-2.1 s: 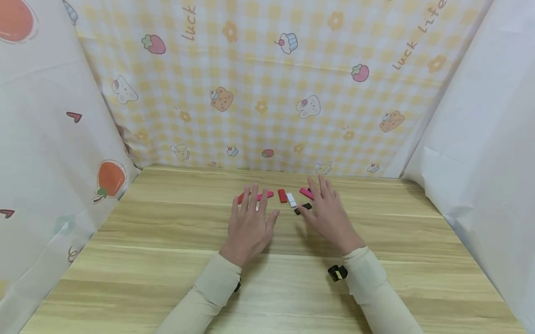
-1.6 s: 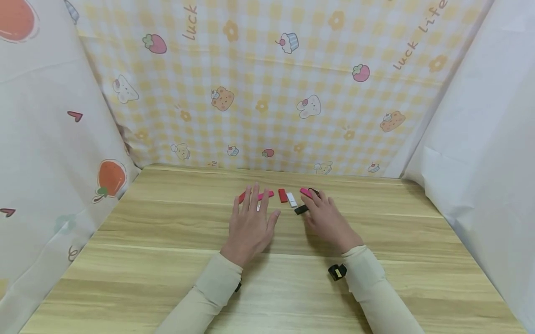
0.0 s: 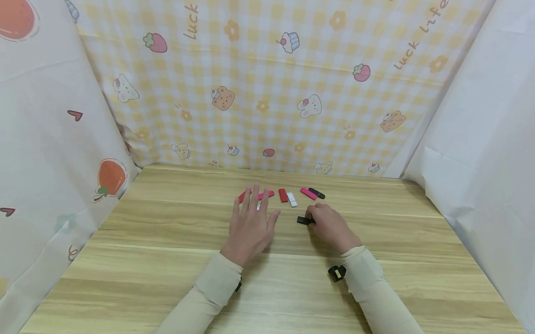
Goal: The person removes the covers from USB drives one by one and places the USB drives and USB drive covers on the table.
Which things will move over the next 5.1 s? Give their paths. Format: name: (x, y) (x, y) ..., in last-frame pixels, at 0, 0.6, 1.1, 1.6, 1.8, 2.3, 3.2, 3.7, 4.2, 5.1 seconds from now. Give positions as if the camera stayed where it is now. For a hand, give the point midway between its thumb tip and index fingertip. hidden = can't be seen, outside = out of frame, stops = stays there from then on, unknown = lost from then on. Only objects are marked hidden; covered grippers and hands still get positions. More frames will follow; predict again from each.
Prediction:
black USB drive: (308, 221) (309, 219) (304, 213) (298, 211) (297, 212) (295, 212) (297, 214) (297, 215) (297, 215) (325, 203)
black USB cap: (300, 220) (302, 218) (297, 212) (288, 212) (286, 212) (284, 213) (287, 215) (287, 215) (286, 215) (263, 201)
left hand: (270, 201) (268, 199) (273, 202) (284, 210) (286, 213) (282, 217) (284, 220) (284, 220) (284, 219) (261, 205)
right hand: (306, 223) (309, 221) (302, 216) (295, 214) (292, 215) (291, 216) (290, 219) (290, 220) (291, 219) (321, 208)

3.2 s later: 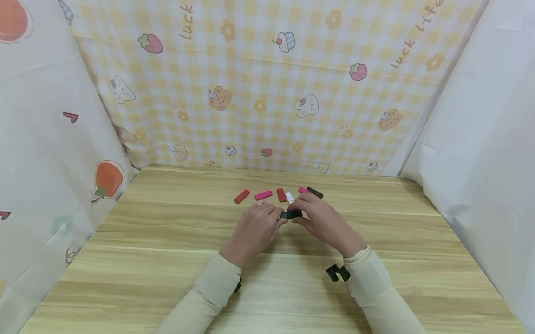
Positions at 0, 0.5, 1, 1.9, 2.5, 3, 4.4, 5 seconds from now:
black USB drive: (294, 214) (294, 215) (295, 215) (323, 203) (326, 211) (329, 230) (332, 246) (332, 242)
black USB cap: (284, 215) (284, 215) (284, 215) (261, 201) (262, 203) (263, 204) (265, 205) (281, 215)
left hand: (281, 220) (281, 220) (282, 219) (258, 205) (259, 208) (260, 208) (261, 210) (279, 219)
right hand: (288, 219) (288, 220) (289, 219) (319, 207) (327, 218) (331, 238) (332, 245) (330, 238)

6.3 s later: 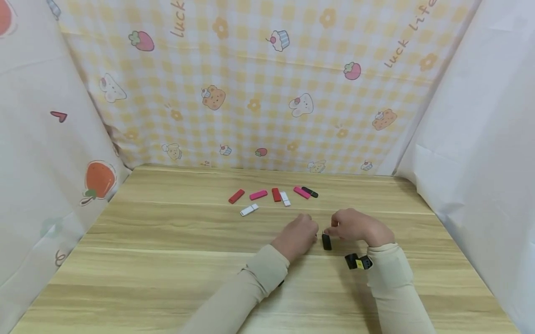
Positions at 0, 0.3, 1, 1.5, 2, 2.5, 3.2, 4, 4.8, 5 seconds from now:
white USB cap: (255, 207) (255, 207) (255, 207) (255, 207) (255, 207) (255, 207) (255, 207) (257, 207) (266, 201) (268, 200)
left hand: (312, 238) (315, 238) (315, 240) (314, 237) (298, 226) (271, 210) (246, 201) (251, 211) (254, 209) (256, 206)

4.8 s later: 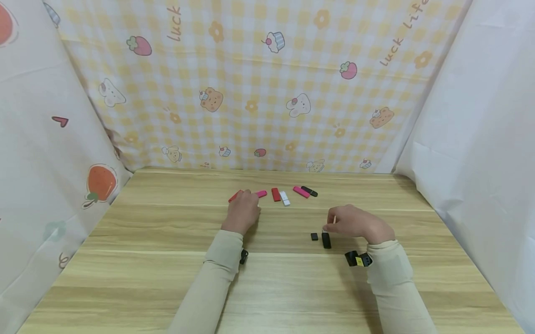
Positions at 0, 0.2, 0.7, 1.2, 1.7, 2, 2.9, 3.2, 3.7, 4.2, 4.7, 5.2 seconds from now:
white USB drive: hidden hidden hidden (285, 201) (290, 203) (290, 202) (292, 205) (292, 206) (291, 206) (290, 209) (287, 217) (287, 212)
white USB cap: (265, 201) (267, 200) (273, 196) (287, 194) (292, 194) (292, 193) (284, 200) (283, 202) (280, 206) (280, 208) (279, 213) (276, 211)
left hand: (254, 209) (255, 206) (271, 200) (286, 198) (291, 196) (290, 195) (280, 206) (280, 208) (280, 212) (279, 213) (279, 218) (276, 216)

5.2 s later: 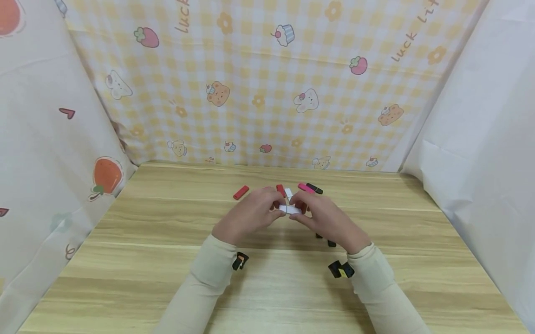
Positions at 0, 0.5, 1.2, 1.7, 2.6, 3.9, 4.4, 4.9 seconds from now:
white USB drive: (293, 210) (294, 209) (298, 207) (299, 206) (300, 206) hidden (326, 199) (319, 203)
white USB cap: (283, 208) (284, 207) (288, 206) (288, 206) (289, 206) hidden (259, 191) (266, 196)

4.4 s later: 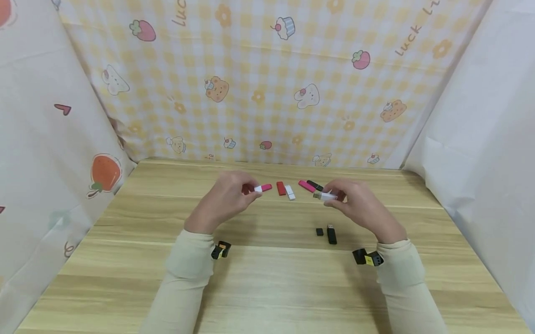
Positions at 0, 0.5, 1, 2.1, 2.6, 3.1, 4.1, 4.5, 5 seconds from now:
white USB drive: (327, 197) (320, 201) (313, 206) (303, 217) (300, 224) (300, 231) (305, 232) stops
white USB cap: (258, 189) (266, 194) (268, 198) (271, 202) (270, 202) (270, 202) (271, 206) (274, 208) (283, 219)
left hand: (256, 195) (264, 202) (267, 204) (269, 208) (268, 208) (268, 208) (269, 212) (273, 213) (281, 222)
right hand: (322, 200) (317, 207) (311, 211) (299, 221) (300, 225) (300, 231) (307, 237) (310, 233) (318, 216)

